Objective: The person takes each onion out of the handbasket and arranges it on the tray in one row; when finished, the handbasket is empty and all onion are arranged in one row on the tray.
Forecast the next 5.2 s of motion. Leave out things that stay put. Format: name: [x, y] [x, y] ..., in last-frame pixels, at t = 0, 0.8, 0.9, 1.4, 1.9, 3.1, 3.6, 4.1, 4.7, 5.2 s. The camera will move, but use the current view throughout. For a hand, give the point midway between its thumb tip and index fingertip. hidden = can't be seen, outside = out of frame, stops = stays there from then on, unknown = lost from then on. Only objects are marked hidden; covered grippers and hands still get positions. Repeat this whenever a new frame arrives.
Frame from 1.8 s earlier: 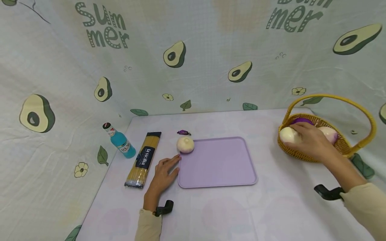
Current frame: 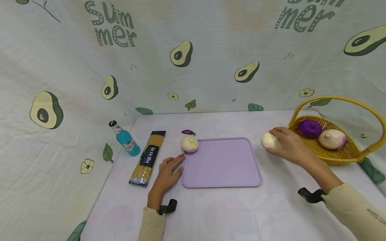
white onion: [270, 141] [259, 143] [258, 143] [252, 143] [246, 143] [236, 145] [234, 144] [230, 145] [224, 144] [219, 144]
right hand: [272, 142] [260, 143] [259, 143] [253, 144] [247, 145] [237, 146] [234, 146] [230, 145] [225, 145] [219, 145]

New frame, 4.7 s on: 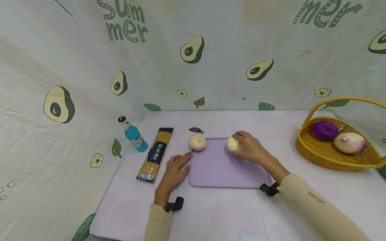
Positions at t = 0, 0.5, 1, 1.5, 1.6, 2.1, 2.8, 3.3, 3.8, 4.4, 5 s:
white onion: [234, 144] [228, 144] [222, 144] [218, 143] [217, 143] [216, 142] [213, 142] [214, 143] stops
right hand: [234, 145] [228, 144] [222, 145] [218, 144] [218, 143] [215, 142] [213, 142] [215, 142] [223, 141] [234, 142] [246, 142]

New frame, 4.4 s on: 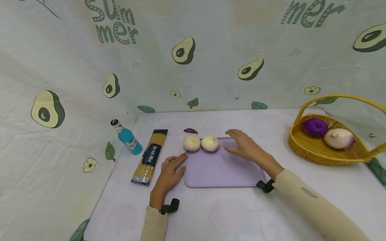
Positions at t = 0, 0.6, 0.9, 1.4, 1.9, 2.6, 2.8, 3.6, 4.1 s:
right hand: [227, 142] [239, 141] [244, 141] [253, 140] [261, 140] [270, 139] [272, 139] [280, 139] [285, 138]

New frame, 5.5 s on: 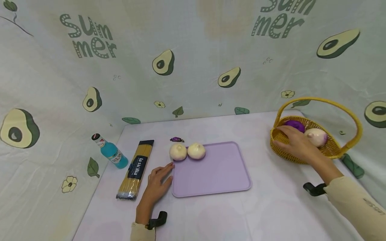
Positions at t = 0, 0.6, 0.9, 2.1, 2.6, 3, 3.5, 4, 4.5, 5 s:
right hand: [279, 136] [286, 133] [288, 132] [295, 127] [298, 126] [297, 126] [295, 126] [294, 127] [295, 127] [297, 128]

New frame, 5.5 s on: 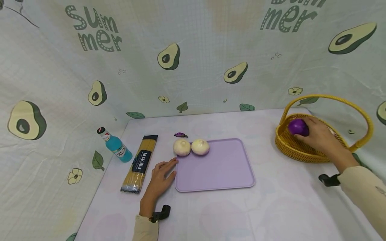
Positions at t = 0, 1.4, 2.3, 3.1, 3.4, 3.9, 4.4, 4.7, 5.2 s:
purple onion: [298, 128] [294, 129] [289, 130] [282, 131] [279, 131] [275, 132] [270, 133] [267, 134] [261, 135]
right hand: [304, 127] [299, 129] [293, 130] [287, 132] [284, 132] [279, 133] [274, 135] [270, 135] [265, 137]

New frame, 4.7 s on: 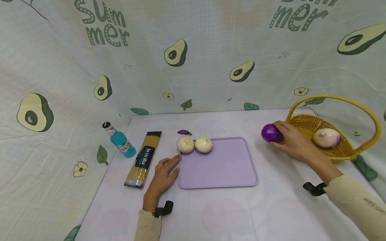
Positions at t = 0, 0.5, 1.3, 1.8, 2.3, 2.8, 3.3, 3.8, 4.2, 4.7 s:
purple onion: [272, 133] [266, 135] [260, 136] [256, 137] [252, 138] [249, 139] [243, 140] [238, 140] [235, 140] [231, 141]
right hand: [276, 135] [271, 137] [264, 138] [260, 139] [256, 140] [253, 141] [246, 141] [242, 142] unknown

